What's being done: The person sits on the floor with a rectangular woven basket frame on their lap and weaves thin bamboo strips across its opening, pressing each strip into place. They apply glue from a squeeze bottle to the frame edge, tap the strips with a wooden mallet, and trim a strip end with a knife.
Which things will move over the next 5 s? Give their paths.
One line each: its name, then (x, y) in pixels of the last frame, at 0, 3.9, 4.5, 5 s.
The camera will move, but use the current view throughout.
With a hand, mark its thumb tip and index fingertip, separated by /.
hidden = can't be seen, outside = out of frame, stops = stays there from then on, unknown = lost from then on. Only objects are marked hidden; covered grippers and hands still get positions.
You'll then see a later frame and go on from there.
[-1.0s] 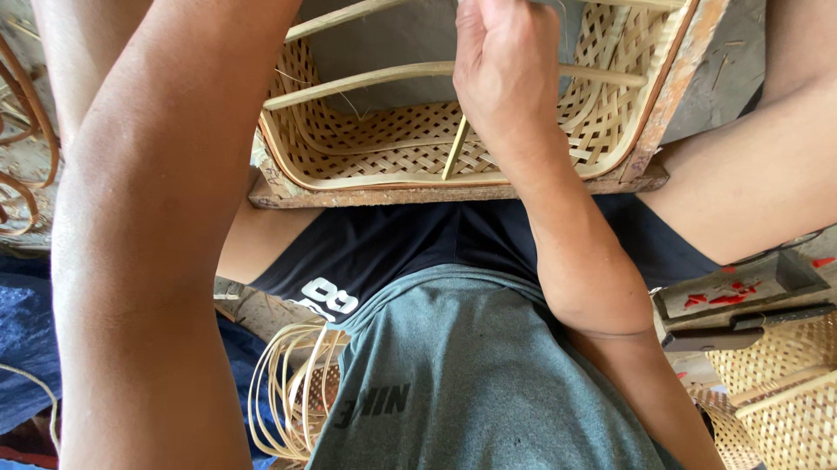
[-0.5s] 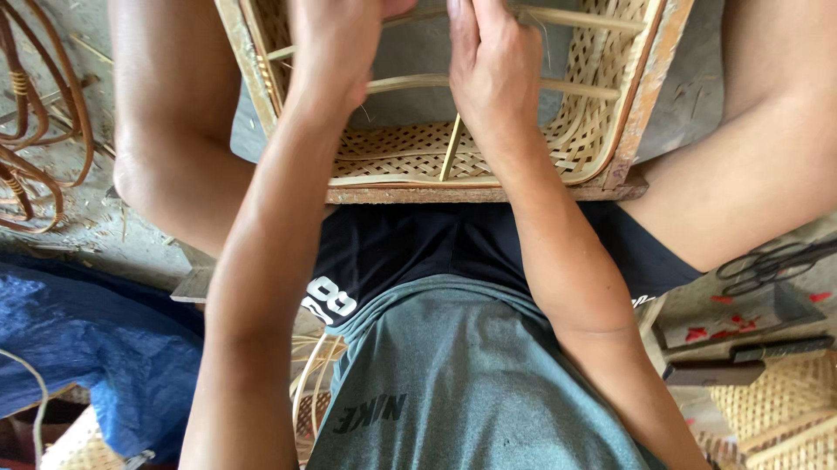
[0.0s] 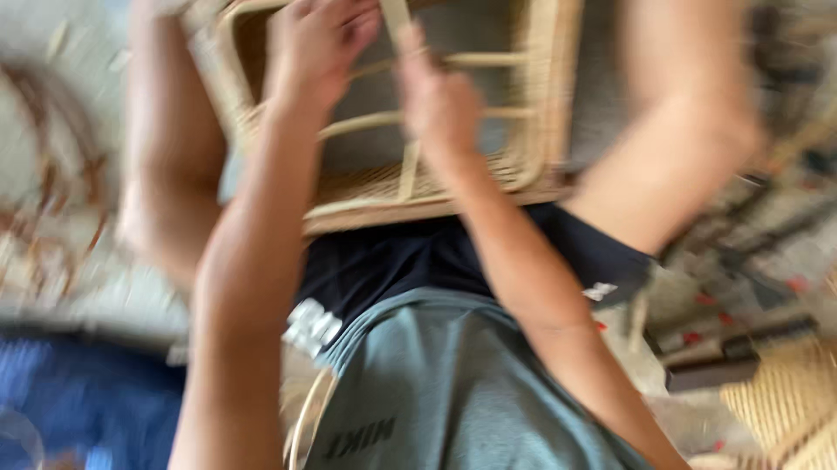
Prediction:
woven basket in wooden clamp frame: (399, 85) (399, 85) (395, 98) (393, 108)
thin bamboo strip: (403, 52) (421, 88) stops
thin bamboo strip: hidden (396, 153) (384, 123) (370, 90)
right hand: (398, 72)/(410, 19) (377, 42)/(390, 56) (420, 77)/(422, 93) (829, 121)/(833, 132)

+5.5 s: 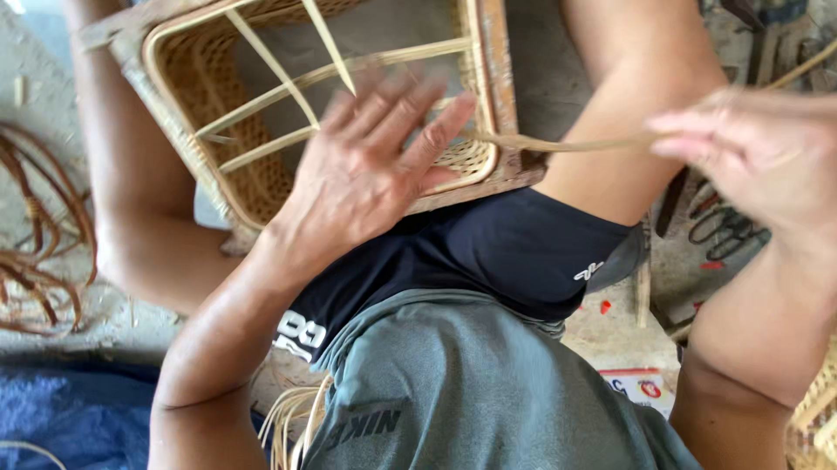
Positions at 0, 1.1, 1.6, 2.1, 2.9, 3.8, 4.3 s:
woven basket in wooden clamp frame: (327, 91) (347, 92) (377, 66) (362, 73) (343, 61) (350, 81) (361, 31)
dark wooden bar mallet: (670, 202) (670, 202) hidden hidden outside (268, 377) (64, 387)
thin bamboo strip: (588, 144) (428, 58) (426, 37) (435, 39) stops
left hand: (425, 174)/(430, 116) (453, 169)/(440, 170) (464, 149)/(454, 144) (393, 214)/(380, 187) (364, 211)/(345, 182) (273, 179)/(232, 152) (275, 153)/(219, 109)
right hand: (667, 137)/(672, 123) (420, 12)/outside outside outside outside (422, 241)/(432, 197) (352, 256)/(330, 214)

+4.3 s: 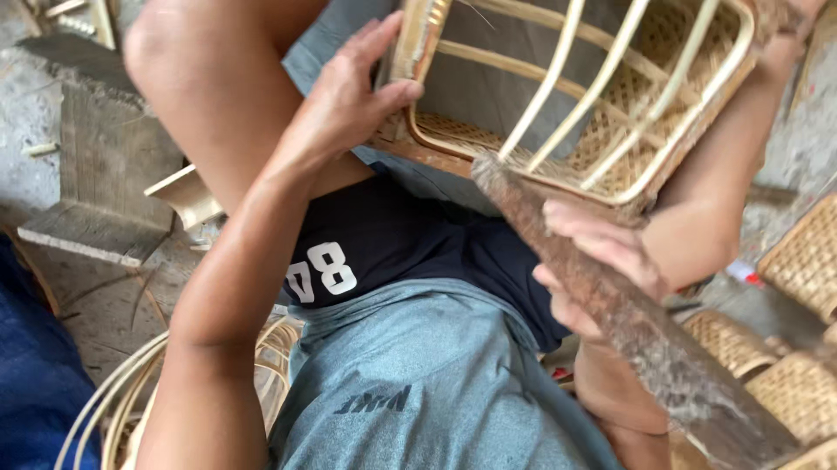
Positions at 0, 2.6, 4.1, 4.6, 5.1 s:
woven basket in wooden clamp frame: (575, 72) (519, 75) (460, 35) (418, 34) (548, 76)
glue bottle with red nozzle: (743, 273) (743, 273) (743, 273) (729, 290) (792, 151)
dark wooden bar mallet: (634, 320) (787, 165) (596, 275) (599, 273) hidden
left hand: (420, 94)/(404, 13) (400, 106)/(393, 41) (323, 74)/(313, 65) (283, 67)/(279, 75) (402, 73)/(395, 46)
right hand: (528, 253)/(564, 218) (793, 153)/(811, 170) (624, 278)/(618, 285) (736, 268)/(763, 287) (764, 171)/(785, 157)

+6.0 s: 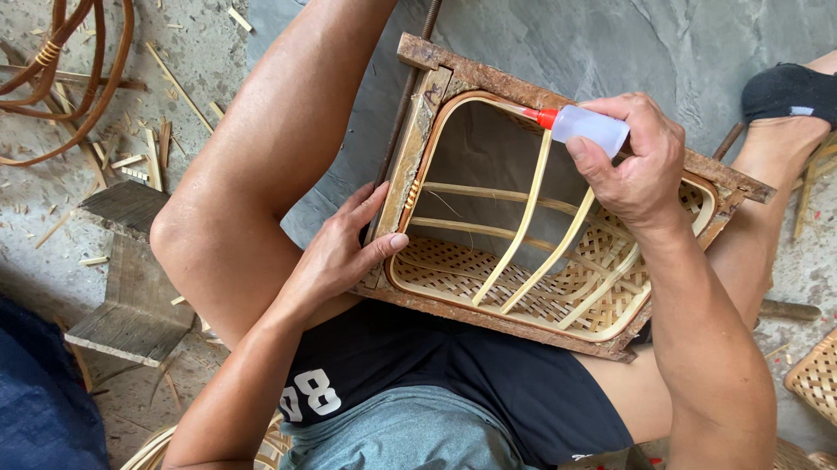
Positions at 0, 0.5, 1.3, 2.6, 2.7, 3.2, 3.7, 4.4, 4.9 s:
woven basket in wooden clamp frame: (549, 209) (543, 211) (536, 222) (494, 227) (492, 226) (485, 221) (539, 223) (534, 227) (534, 241)
glue bottle with red nozzle: (583, 128) (594, 134) (654, 176) (732, 230) (740, 234) (760, 263) (508, 317) (484, 316) (510, 335)
left hand: (405, 241)/(385, 181) (404, 241)/(386, 181) (398, 248)/(383, 190) (382, 252)/(374, 218) (381, 250)/(372, 217) (376, 246)/(369, 214) (386, 222)/(389, 184) (402, 233)/(387, 180) (397, 240)/(386, 187)
right hand: (567, 137)/(591, 117) (577, 141)/(603, 124) (640, 177)/(668, 166) (726, 232)/(758, 221) (733, 235)/(768, 231) (760, 265)/(783, 261) (498, 336)/(515, 306) (464, 324)/(485, 306) (495, 341)/(516, 327)

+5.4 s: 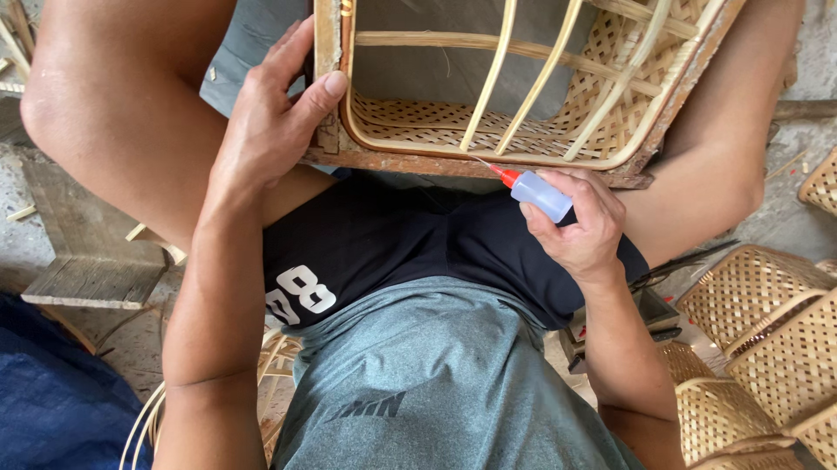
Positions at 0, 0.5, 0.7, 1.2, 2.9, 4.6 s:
woven basket in wooden clamp frame: (517, 46) (506, 55) (500, 62) (488, 68) (501, 49) (489, 16)
glue bottle with red nozzle: (539, 195) (590, 207) (610, 211) (653, 222) (790, 225) (820, 172)
thin bamboo strip: hidden (802, 179) (802, 179) (802, 179) hidden (789, 194)
left hand: (349, 80)/(324, 12) (348, 88)/(334, 26) (352, 90)/(337, 23) (340, 104)/(333, 53) (407, 190)/(415, 159) (413, 186)/(421, 163)
right hand: (524, 200)/(549, 176) (574, 210)/(599, 187) (593, 215)/(622, 194) (635, 223)/(664, 207) (784, 207)/(809, 204) (764, 216)/(786, 204)

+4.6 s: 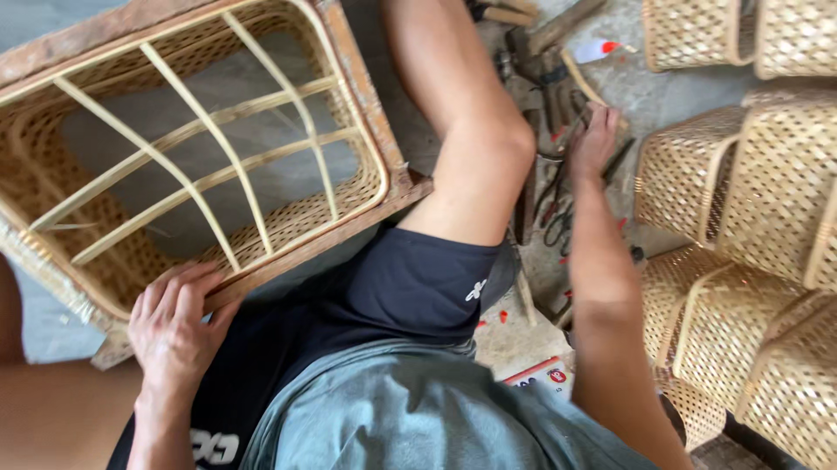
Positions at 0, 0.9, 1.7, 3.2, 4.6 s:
woven basket in wooden clamp frame: (190, 150) (233, 125) (262, 160) (234, 134) (201, 127)
thin bamboo strip: (583, 84) (441, 106) (196, 190) (143, 168) (165, 155)
left hand: (236, 295)/(217, 280) (259, 270)/(231, 245) (271, 282)/(244, 259) (246, 238)/(237, 248) (131, 158)/(117, 164)
right hand: (590, 109)/(594, 90) outside (212, 96)/(224, 126) (118, 119)/(98, 91) (211, 140)/(166, 116)

